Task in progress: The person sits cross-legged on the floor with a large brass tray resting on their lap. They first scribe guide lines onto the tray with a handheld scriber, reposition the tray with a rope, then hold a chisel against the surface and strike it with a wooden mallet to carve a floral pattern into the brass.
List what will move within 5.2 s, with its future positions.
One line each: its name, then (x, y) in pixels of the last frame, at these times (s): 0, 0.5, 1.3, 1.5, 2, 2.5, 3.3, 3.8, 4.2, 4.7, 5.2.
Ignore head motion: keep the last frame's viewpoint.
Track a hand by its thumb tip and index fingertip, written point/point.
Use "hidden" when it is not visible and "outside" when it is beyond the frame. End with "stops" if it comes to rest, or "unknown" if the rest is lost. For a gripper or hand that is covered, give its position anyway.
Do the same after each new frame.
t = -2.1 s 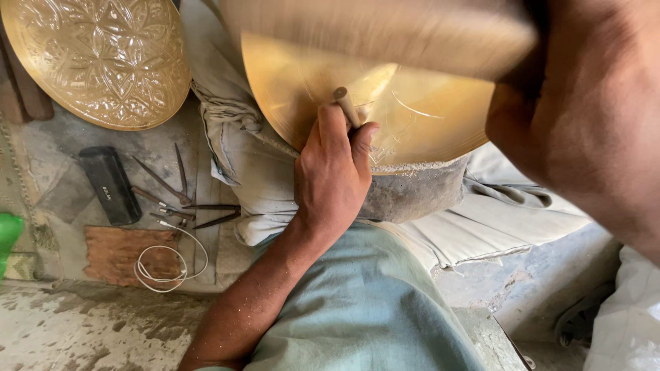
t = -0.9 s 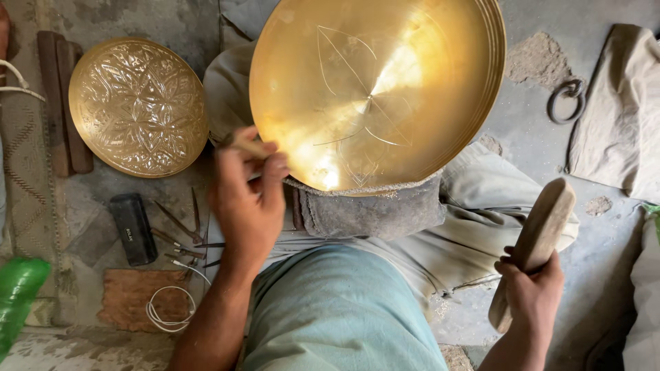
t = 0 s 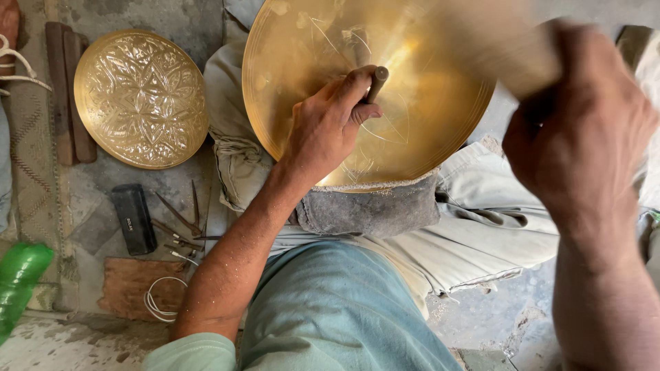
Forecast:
metal chisel: (375, 87) (369, 90) (362, 94) (359, 99) (351, 103) (346, 110) (343, 126) (339, 136) (342, 114) (346, 80) (365, 86)
wooden mallet stick: (521, 62) (481, 56) (484, 29) (471, 39) (478, 32) (466, 41) (401, 76) (385, 85) (372, 110) (512, 158) (557, 125)
left hand: (381, 106)/(375, 69) (378, 105)/(368, 69) (374, 112)/(359, 85) (370, 112)/(357, 87) (365, 115)/(349, 92) (363, 120)/(345, 103) (364, 128)/(346, 128) (362, 141)/(348, 140) (363, 145)/(344, 147) (362, 100)/(345, 62) (374, 107)/(369, 74)
right hand: (538, 87)/(545, 58) (530, 73)/(527, 24) (526, 51)/(500, 19) (523, 58)/(496, 25) (506, 44)/(476, 8) (490, 68)/(459, 34) (463, 76)/(438, 45) (437, 77)/(429, 64) (449, 115)/(422, 82) (486, 191)/(506, 169) (512, 155)/(539, 125)

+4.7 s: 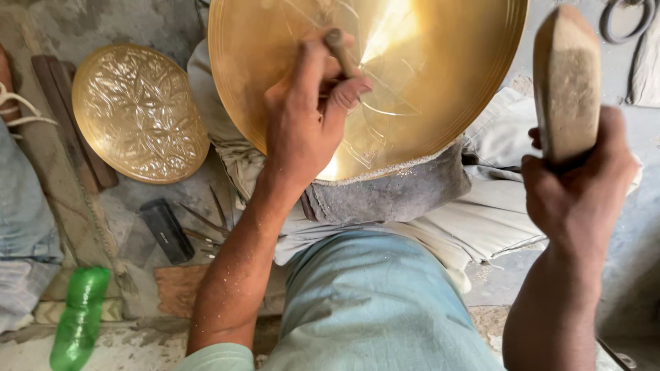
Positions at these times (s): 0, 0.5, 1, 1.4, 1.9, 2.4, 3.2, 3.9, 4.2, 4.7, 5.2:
metal chisel: (344, 58) (369, 59) (371, 65) (374, 68) (375, 83) (378, 91) (378, 99) (381, 108) (387, 107) (327, 106) (348, 75)
wooden mallet stick: (567, 108) (638, 62) (546, 39) (578, 49) (564, 68) (501, 77) (502, 91) (497, 107) (507, 104) (529, 170) (536, 218)
left hand: (368, 78)/(340, 36) (384, 83)/(371, 43) (383, 89)/(369, 60) (382, 94)/(375, 56) (383, 104)/(383, 65) (383, 112)/(384, 73) (382, 116)/(384, 83) (382, 126)/(385, 93) (382, 127)/(392, 94) (355, 110)/(344, 99) (367, 100)/(354, 57)
right hand: (536, 154)/(560, 123) (571, 110)/(610, 67) (565, 76)/(554, 31) (554, 75)/(554, 27) (560, 90)/(557, 41) (538, 101)/(556, 57) (531, 116)/(549, 71) (524, 134)/(544, 82) (522, 132)/(533, 95) (516, 200)/(542, 172) (502, 228)/(528, 212)

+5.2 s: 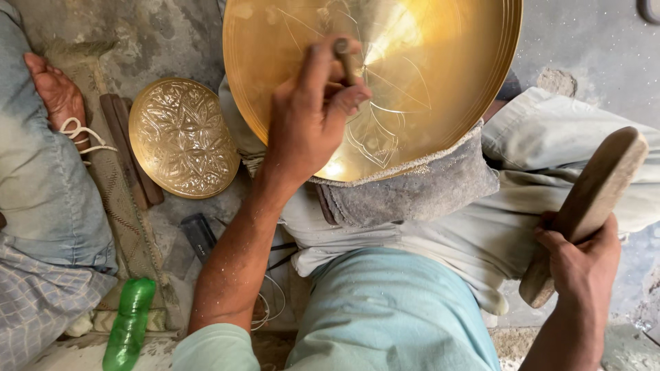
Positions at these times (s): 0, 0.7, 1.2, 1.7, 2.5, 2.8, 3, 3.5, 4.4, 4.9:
metal chisel: (348, 64) (388, 65) (381, 72) (391, 87) (405, 110) (413, 122) (342, 41) (401, 46) (382, 48) (387, 63)
wooden mallet stick: (583, 214) (560, 46) hidden hidden (532, 147) (476, 148) (555, 120) outside outside (508, 21)
left hand: (369, 86)/(352, 46) (388, 89)/(392, 46) (385, 99)/(376, 59) (382, 110)/(387, 68) (383, 116)/(407, 95) (383, 114)/(413, 98) (368, 65)/(347, 23) (394, 73)/(397, 22) (385, 72)/(373, 39) (379, 75)/(382, 39)
right hand: (542, 228)/(573, 208) (553, 68)/(543, 27) unknown

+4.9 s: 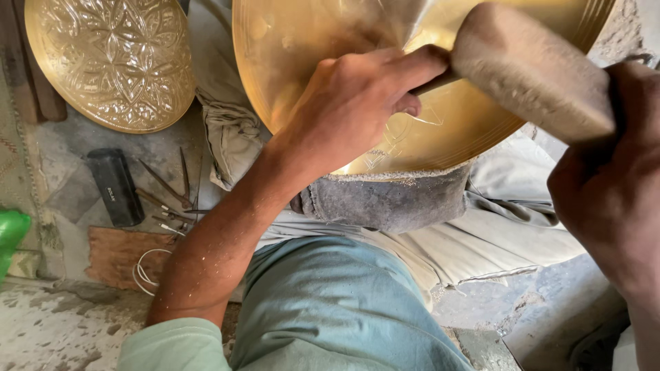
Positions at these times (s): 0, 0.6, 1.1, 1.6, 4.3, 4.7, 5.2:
large brass tray: (412, 52) (385, 128) (402, 97) (416, 63) (410, 97) stops
metal chisel: (435, 81) (241, 71) hidden hidden outside (365, 113) (404, 102)
wooden mallet stick: (552, 82) (541, 116) (601, 84) outside (629, 175) (636, 154) (560, 103)
left hand: (417, 88)/(445, 54) (248, 85)/(243, 64) unknown
right hand: (569, 140)/(610, 96) (507, 159)/(561, 105) outside (564, 28)/outside (567, 194)/(633, 161) (569, 214)/(635, 167) (627, 143)/(617, 77)

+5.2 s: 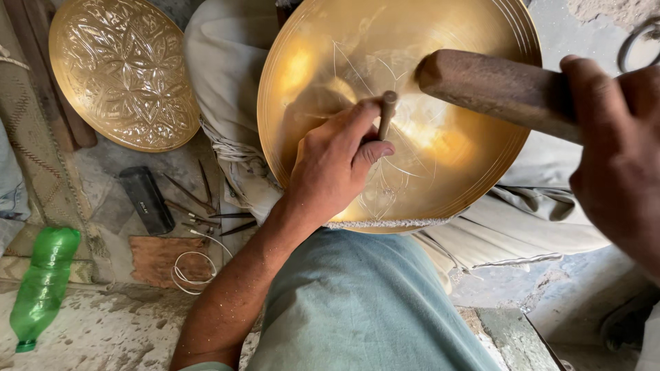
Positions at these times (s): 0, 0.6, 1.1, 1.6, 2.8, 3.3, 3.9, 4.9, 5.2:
metal chisel: (386, 115) (362, 127) (363, 144) (383, 123) (352, 158) (336, 148) (380, 128) (385, 117) (383, 122)
wooden mallet stick: (536, 98) (464, 36) (470, 91) (499, 66) (416, 93) (471, 43) (500, 65) (573, 124) (543, 98)
left hand: (395, 143)/(387, 103) (382, 144)/(362, 133) (385, 146)/(359, 137) (390, 147)/(379, 111) (373, 156)/(352, 157) (370, 150)/(346, 151) (389, 152)/(373, 133) (387, 148)/(384, 106) (384, 150)/(381, 116)
right hand: (602, 131)/(584, 73) (508, 64)/outside (552, 94)/(507, 45) (574, 79)/(551, 28) (486, 110)/(442, 40) (502, 38)/outside (539, 89)/(530, 43) (582, 121)/(562, 80) (563, 105)/(545, 65)

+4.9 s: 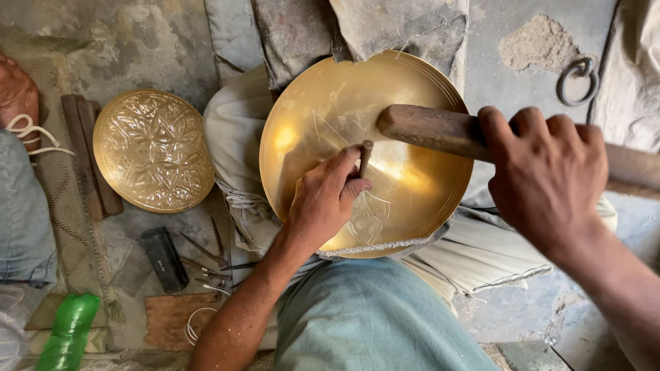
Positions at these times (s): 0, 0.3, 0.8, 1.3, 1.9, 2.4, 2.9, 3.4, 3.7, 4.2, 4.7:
metal chisel: (364, 159) (364, 162) (338, 171) (331, 188) (380, 182) (371, 187) (372, 174) (353, 182) (333, 189) (346, 191) (374, 179)
wooden mallet stick: (510, 147) (478, 131) (465, 138) (411, 123) (492, 139) (461, 178) (508, 139) (434, 150) (395, 145) (433, 167) (520, 144)
left hand: (370, 182)/(362, 150) (368, 185)/(361, 159) (358, 186)/(339, 174) (355, 196)/(332, 193) (365, 198)/(376, 178) (369, 198)/(368, 178) (367, 195)/(367, 169) (361, 198)/(349, 174) (355, 201)/(334, 195) (358, 197)/(340, 182) (368, 201)/(371, 173)
right hand: (516, 144)/(493, 116) (494, 134)/(472, 108) (506, 150)/(491, 125) (445, 145)/(426, 102) (490, 175)/(496, 137) (493, 195)/(483, 158) (473, 179)/(478, 132) (464, 165)/(450, 122) (438, 157)/(417, 120) (477, 180)/(451, 142) (508, 187)/(502, 154)

